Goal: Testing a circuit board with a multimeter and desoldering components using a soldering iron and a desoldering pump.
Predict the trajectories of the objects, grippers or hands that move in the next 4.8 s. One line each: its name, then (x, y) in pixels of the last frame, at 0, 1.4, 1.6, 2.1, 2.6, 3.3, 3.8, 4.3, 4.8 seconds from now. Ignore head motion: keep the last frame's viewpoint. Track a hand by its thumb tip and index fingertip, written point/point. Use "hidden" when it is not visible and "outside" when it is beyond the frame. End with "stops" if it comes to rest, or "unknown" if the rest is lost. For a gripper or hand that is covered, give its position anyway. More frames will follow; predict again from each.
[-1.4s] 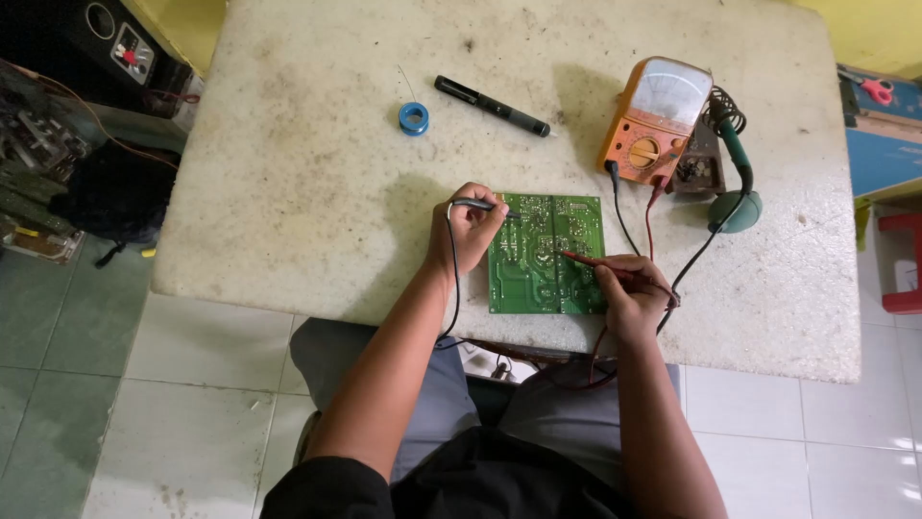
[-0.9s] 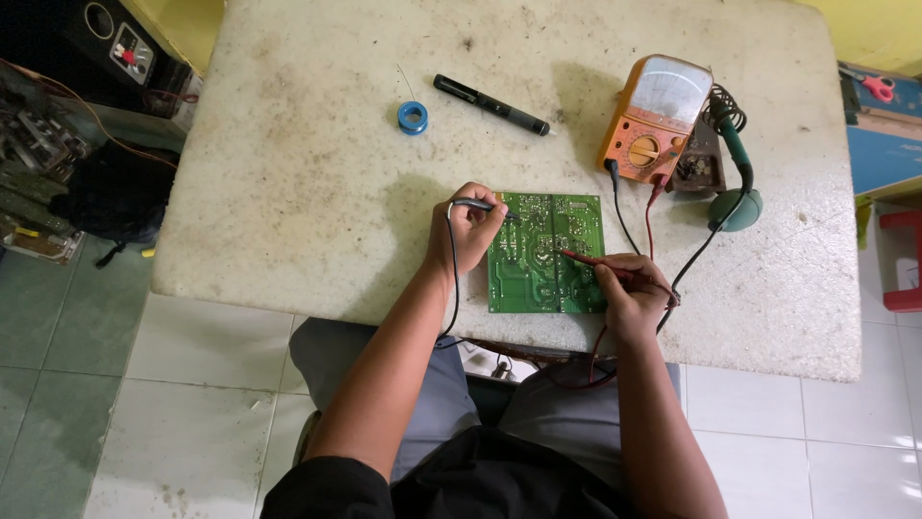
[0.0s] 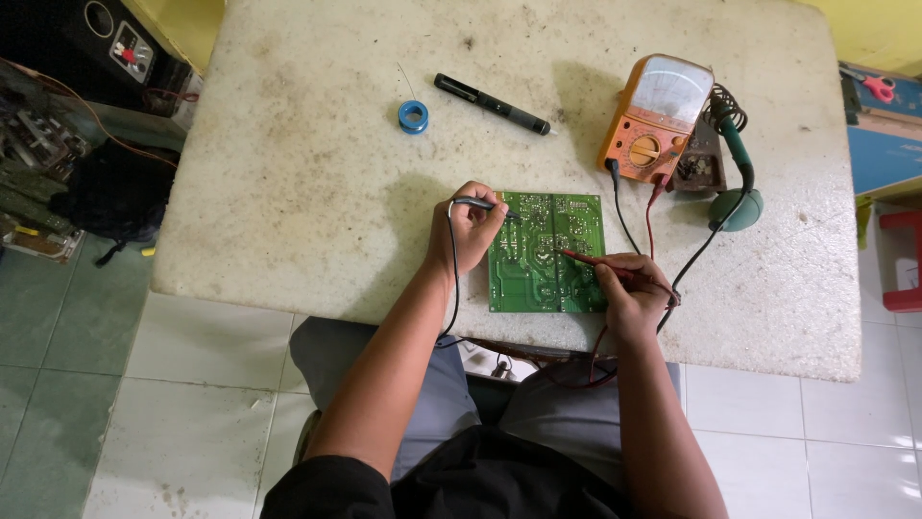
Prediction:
red multimeter probe: (594, 261) (596, 260) (613, 252) (623, 233) (615, 233) stops
right hand: (597, 266)/(608, 267) (598, 265)/(611, 265) (618, 256)/(627, 256) (629, 237)/(639, 242) (618, 237)/(631, 242) (616, 238)/(628, 242) stops

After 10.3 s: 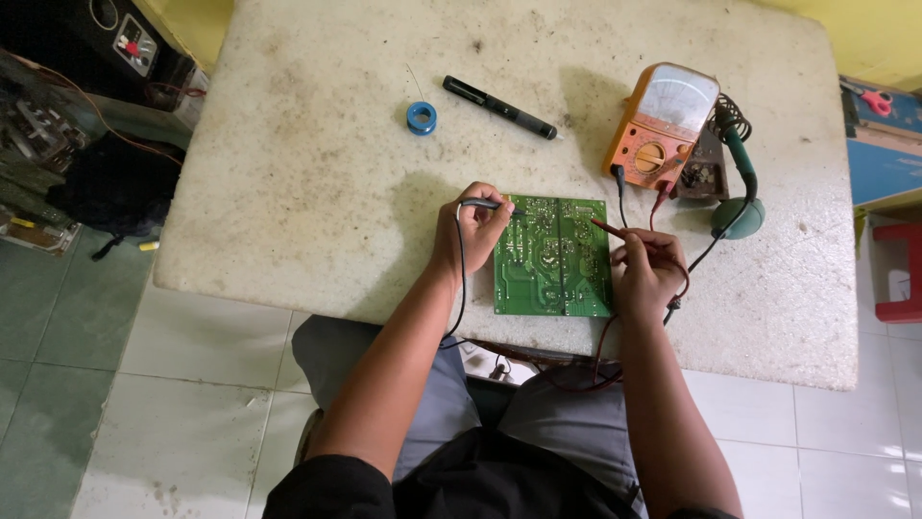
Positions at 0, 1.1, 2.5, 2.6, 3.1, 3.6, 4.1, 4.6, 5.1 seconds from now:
black multimeter probe: (486, 203) (487, 202) (487, 203) (472, 200) (439, 196) (387, 169) (393, 181) stops
red multimeter probe: (617, 234) (578, 233) (576, 231) (576, 230) (782, 263) (800, 283) (775, 281) (789, 285) (789, 285)
teal soldering iron: (738, 151) (738, 151) (738, 151) (738, 151) (738, 151) (738, 151) (738, 151) (738, 151) (774, 172)
left hand: (509, 207)/(501, 206) (510, 206)/(500, 205) (510, 205)/(501, 207) (500, 194)/(492, 198) (450, 188)/(445, 190) (395, 166)/(396, 167) (406, 177)/(397, 179) stops
right hand: (628, 235)/(635, 237) (569, 232)/(580, 238) (569, 231)/(577, 236) (570, 232)/(579, 234) (787, 272)/(792, 285) (789, 276)/(786, 287) (730, 278)/(768, 284) (721, 193)/(764, 160) (787, 205)/(802, 195)

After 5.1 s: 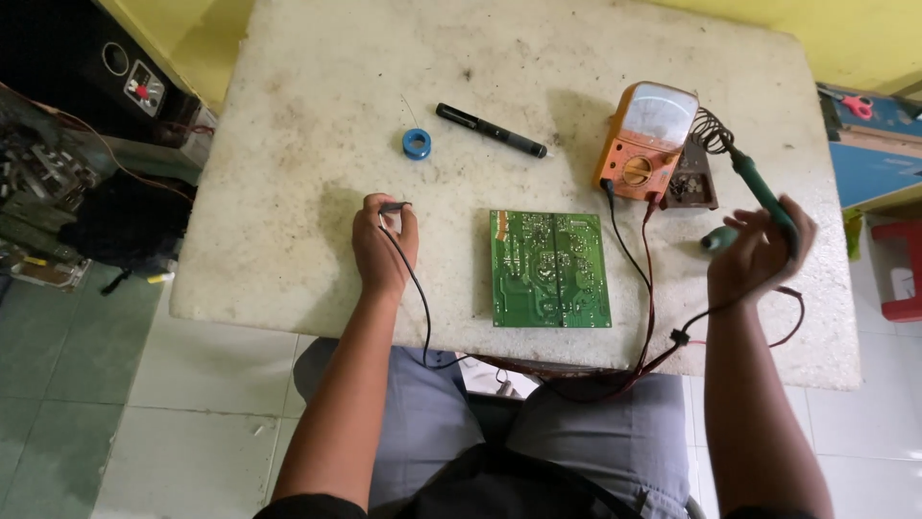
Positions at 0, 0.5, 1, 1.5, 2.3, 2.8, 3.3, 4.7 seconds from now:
teal soldering iron: (753, 180) (710, 295) (689, 293) (698, 288) (689, 289) (691, 286) (689, 286) (635, 291)
black desoldering pump: (491, 130) (491, 130) (491, 130) (498, 130) (495, 116) (499, 120) (504, 122) (465, 268)
green rubber bulb blower: (725, 242) (734, 263) stops
left hand: (405, 207)/(396, 203) (404, 208)/(394, 206) (378, 215)/(377, 204) (506, 123)/(494, 133) (505, 114)/(471, 109) (504, 77)/(516, 114) (513, 99)/(521, 141) (495, 260)/(480, 250)
right hand: (769, 211)/(782, 201) (714, 304)/(732, 311) (678, 315)/(688, 298) (677, 303)/(681, 292) (680, 305)/(674, 297) (682, 306)/(675, 300) (681, 307)/(674, 301) (622, 309)/(628, 302)

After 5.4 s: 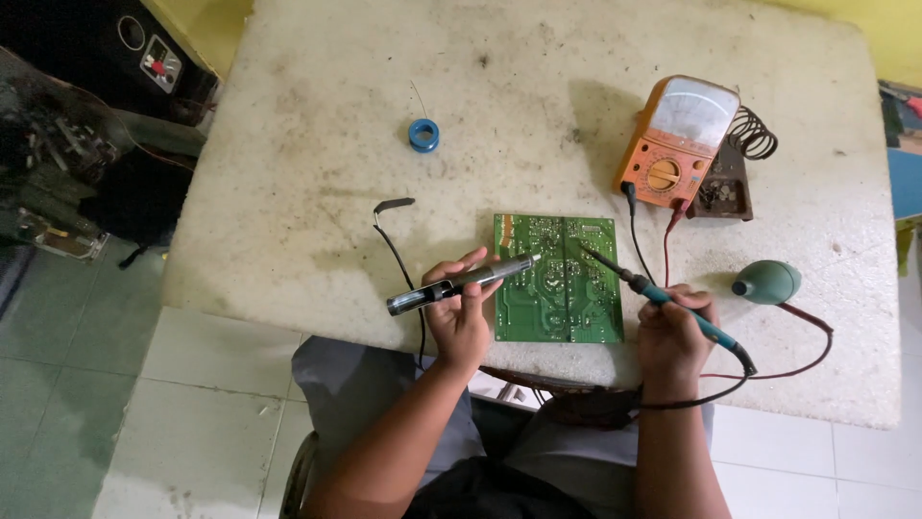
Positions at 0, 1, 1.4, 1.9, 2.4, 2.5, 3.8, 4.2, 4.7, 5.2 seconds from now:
teal soldering iron: (657, 294) (635, 299) (634, 297) (633, 296) (642, 295) stops
black desoldering pump: (461, 284) (472, 262) (474, 260) (475, 259) (438, 304) (445, 303) (456, 276) (449, 279) (450, 295) (445, 278)
left hand: (472, 284)/(458, 268) (475, 259)/(472, 250) (478, 258)/(475, 249) (484, 258)/(482, 249) (446, 317)/(470, 310) (432, 312)/(474, 316) (462, 278)/(464, 267) (481, 288)/(474, 284) (472, 284)/(469, 277) (451, 271)/(456, 264)
right hand: (667, 305)/(679, 307) (643, 307)/(653, 307) (642, 305)/(652, 308) (642, 306)/(651, 306) (654, 305)/(663, 308) (653, 304)/(662, 307) (653, 304)/(660, 303) (654, 306)/(663, 305) stops

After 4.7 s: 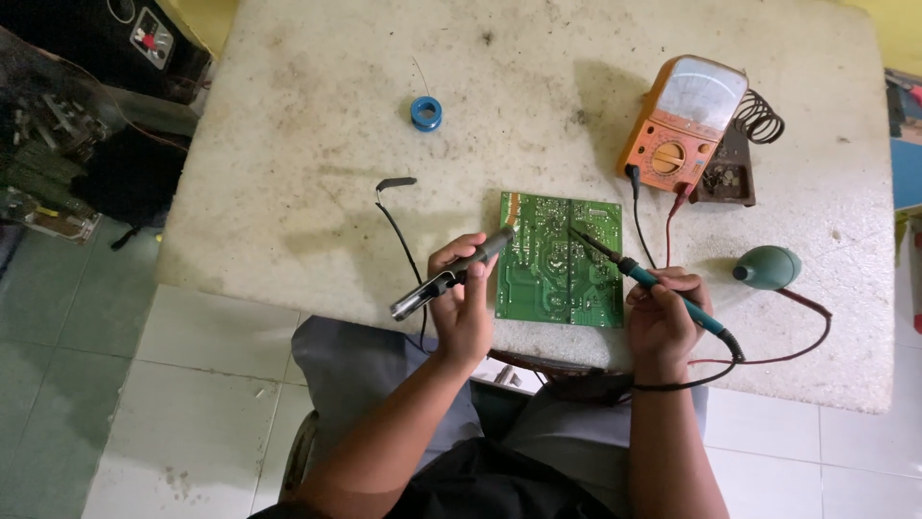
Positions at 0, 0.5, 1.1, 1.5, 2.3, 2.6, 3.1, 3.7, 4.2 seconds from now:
teal soldering iron: (644, 277) (644, 274) (624, 282) (622, 282) (622, 282) (622, 282) (621, 282) (622, 282) (631, 278)
left hand: (475, 263)/(471, 256) (452, 251)/(458, 244) (449, 256)/(461, 248) (456, 257)/(466, 248) stops
right hand: (655, 289)/(662, 287) (657, 293)/(663, 283) (641, 294)/(653, 294) (636, 294)/(648, 294) (636, 294)/(648, 294) (635, 294)/(647, 294) (635, 294)/(648, 295) (636, 295)/(649, 295) (645, 291)/(656, 290)

